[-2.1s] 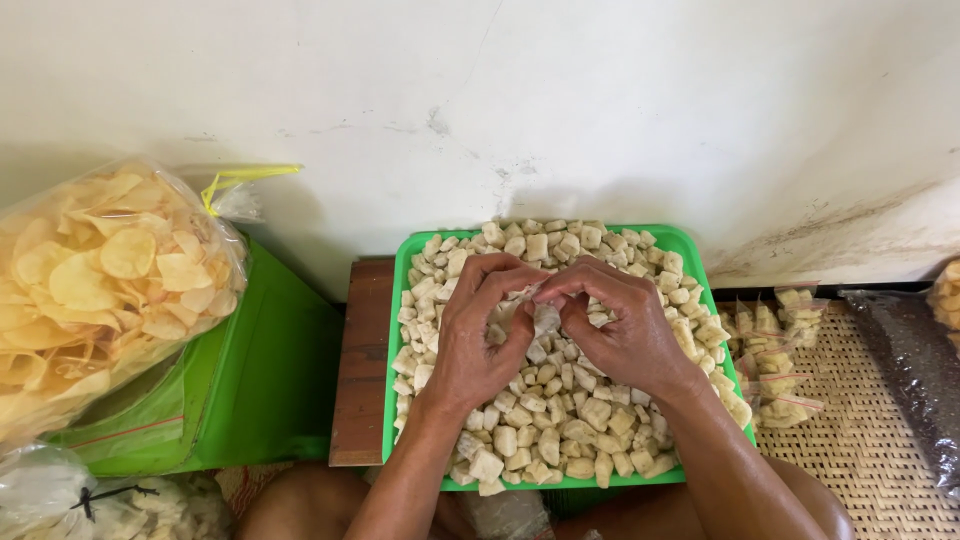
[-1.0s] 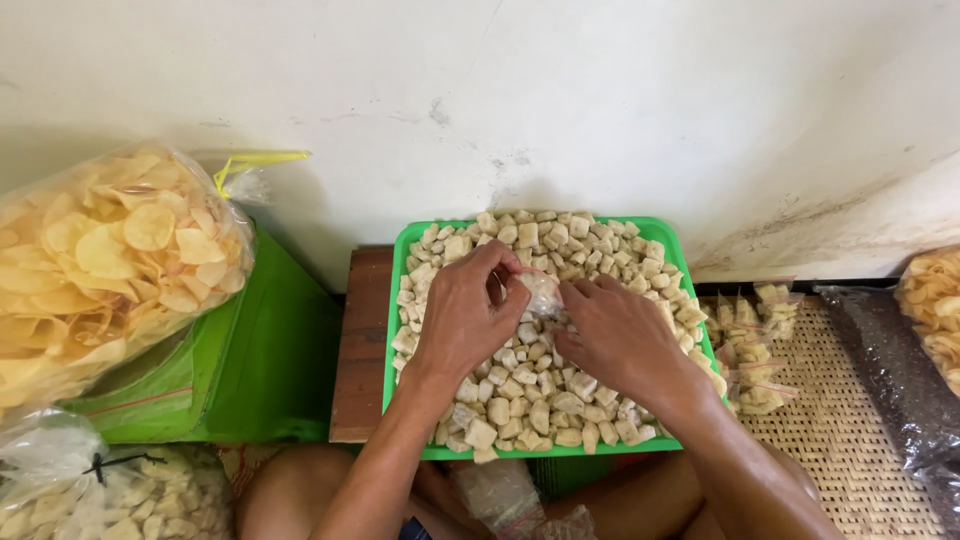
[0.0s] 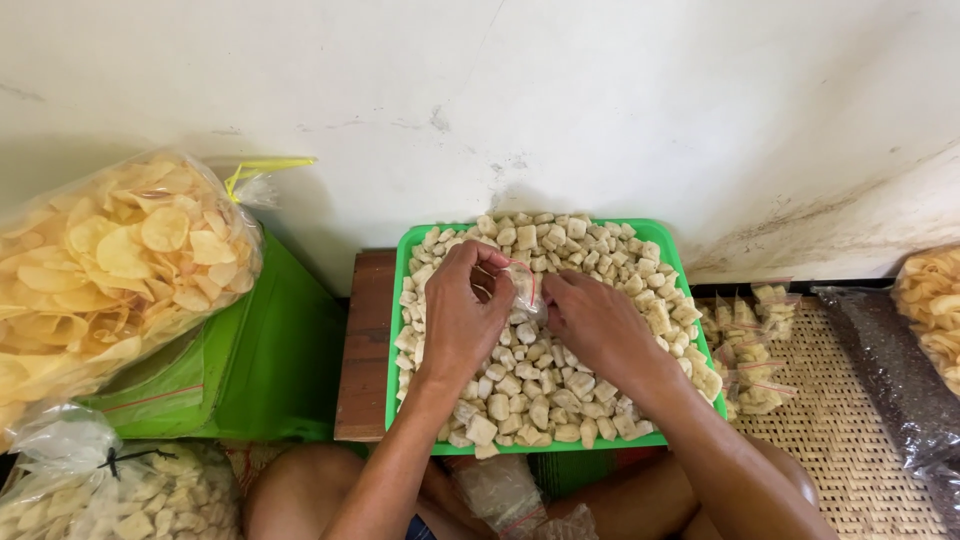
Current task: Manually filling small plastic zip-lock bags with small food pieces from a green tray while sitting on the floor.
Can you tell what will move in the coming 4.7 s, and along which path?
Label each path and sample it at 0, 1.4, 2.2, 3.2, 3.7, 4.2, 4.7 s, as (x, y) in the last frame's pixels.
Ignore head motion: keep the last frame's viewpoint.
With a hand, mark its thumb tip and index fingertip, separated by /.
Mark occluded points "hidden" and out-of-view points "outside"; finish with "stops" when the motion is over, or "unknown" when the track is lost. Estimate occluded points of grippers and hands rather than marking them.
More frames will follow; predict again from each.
pale square food piece: hidden (534, 324) (538, 270) hidden hidden hidden hidden
left hand: (502, 276)/(505, 269) (495, 273)/(507, 251) (521, 278)/(519, 248) (520, 274)/(509, 250) (552, 303)/(535, 269) (551, 301)/(543, 285) (549, 320)/(543, 291)
right hand: (556, 310)/(556, 304) (543, 336)/(534, 326) (542, 280)/(538, 268) (543, 286)/(545, 277) (548, 278)/(546, 273) (547, 271)/(545, 261) (552, 262)/(538, 266)

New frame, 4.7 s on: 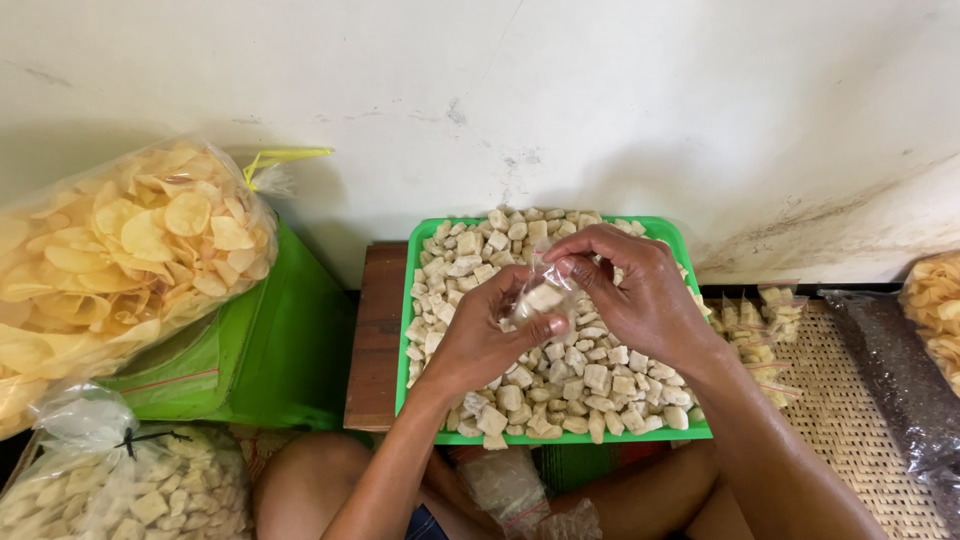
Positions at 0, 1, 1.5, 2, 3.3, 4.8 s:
small clear zip-lock bag: (542, 295) (545, 291) (546, 284) (541, 264) (546, 265) (532, 272)
left hand: (560, 314)/(553, 285) (524, 288)/(528, 285) (524, 277)/(532, 275) (521, 261)/(526, 259) (531, 279)/(535, 266) (533, 246)/(535, 237)
right hand: (564, 256)/(550, 260) (570, 289)/(572, 287) (560, 350)/(565, 323) (553, 328)/(551, 315) (564, 262)/(553, 249) (550, 255)/(550, 246)

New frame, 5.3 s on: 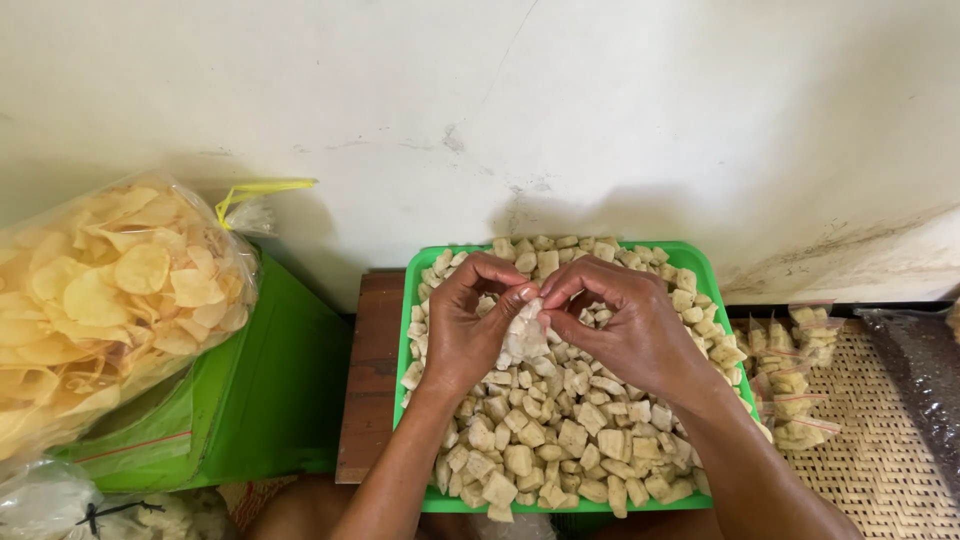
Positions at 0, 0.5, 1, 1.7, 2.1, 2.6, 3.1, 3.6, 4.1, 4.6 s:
small clear zip-lock bag: (525, 330) (525, 329) (514, 313) (546, 301) (546, 302) (535, 295) (547, 312) (543, 311) (495, 308) (522, 300)
left hand: (534, 286)/(521, 281) (535, 281)/(520, 282) (511, 263)/(497, 265) (546, 294)/(529, 258) (556, 300)/(537, 255) (546, 299)/(528, 251) (540, 305)/(558, 273) (506, 306)/(518, 300) (472, 299)/(478, 301) (495, 299)/(507, 293)
right hand: (545, 314)/(549, 305) (548, 319)/(544, 310) (530, 332)/(517, 292) (561, 287)/(557, 282) (570, 284)/(562, 281) (562, 290)/(562, 282) (565, 309)/(562, 305) (596, 267)/(575, 257) (544, 366)/(530, 329) (565, 327)/(544, 310)

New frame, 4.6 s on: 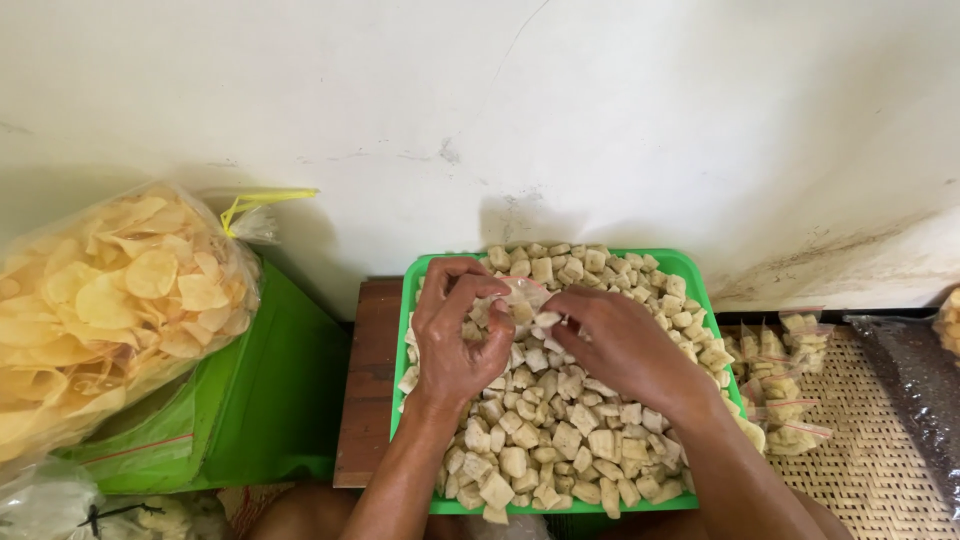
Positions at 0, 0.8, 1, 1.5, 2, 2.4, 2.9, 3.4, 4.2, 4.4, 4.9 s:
small clear zip-lock bag: (521, 301) (528, 322) (527, 323) (521, 322) (522, 318) (521, 319) (519, 314) (528, 301) (531, 311) (538, 318) (527, 316)
left hand: (495, 300)/(506, 295) (536, 322)/(539, 322) (538, 328)/(540, 324) (532, 321)/(534, 322) (535, 321)/(531, 325) (535, 319)/(532, 323) (531, 308)/(531, 313) (536, 294)/(527, 258) (523, 289)/(521, 288) (544, 306)/(531, 275) (538, 299)/(529, 294)
right hand: (562, 328)/(541, 312) (570, 324)/(555, 316) (574, 322)/(553, 310) (565, 325)/(554, 308) (564, 328)/(547, 303) (565, 316)/(556, 309) (563, 300)/(547, 302) (550, 299)/(548, 304) (551, 311)/(550, 317) (556, 298)/(554, 313) (550, 320)/(547, 302)

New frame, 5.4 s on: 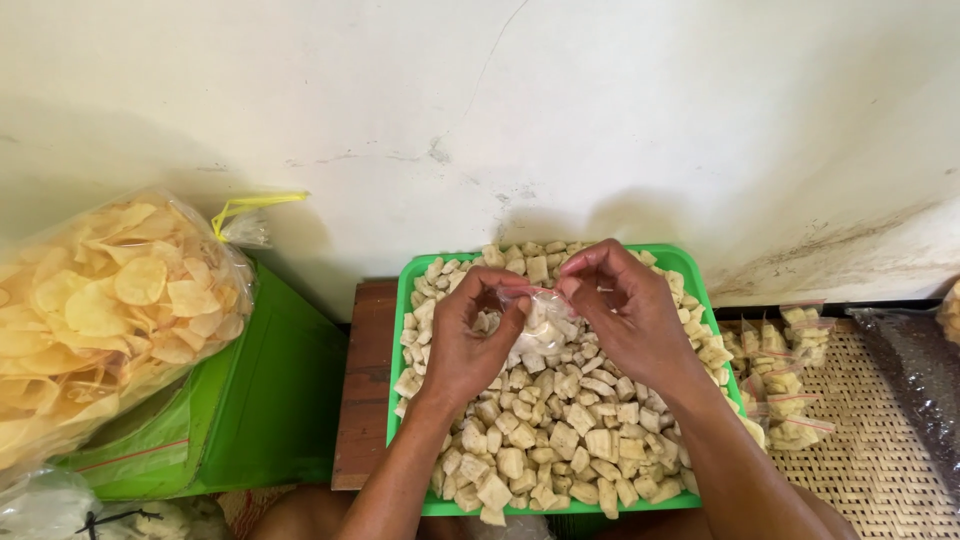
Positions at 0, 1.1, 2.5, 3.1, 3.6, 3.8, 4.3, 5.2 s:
small clear zip-lock bag: (543, 320) (536, 310) (519, 288) (535, 308) (535, 322) (536, 323) (527, 308) (535, 320)
left hand: (525, 299)/(525, 282) (530, 301)/(528, 282) (525, 310)/(520, 270) (519, 291)/(521, 280) (527, 296)/(520, 296) (527, 297)/(521, 296) (504, 285)/(504, 285) (525, 299)/(524, 292)
right hand: (572, 286)/(566, 274) (551, 296)/(550, 300) (542, 310)/(546, 296) (555, 291)/(553, 289) (543, 300)/(542, 294) (547, 297)/(543, 295) (556, 292)/(558, 290) (547, 297)/(546, 296)

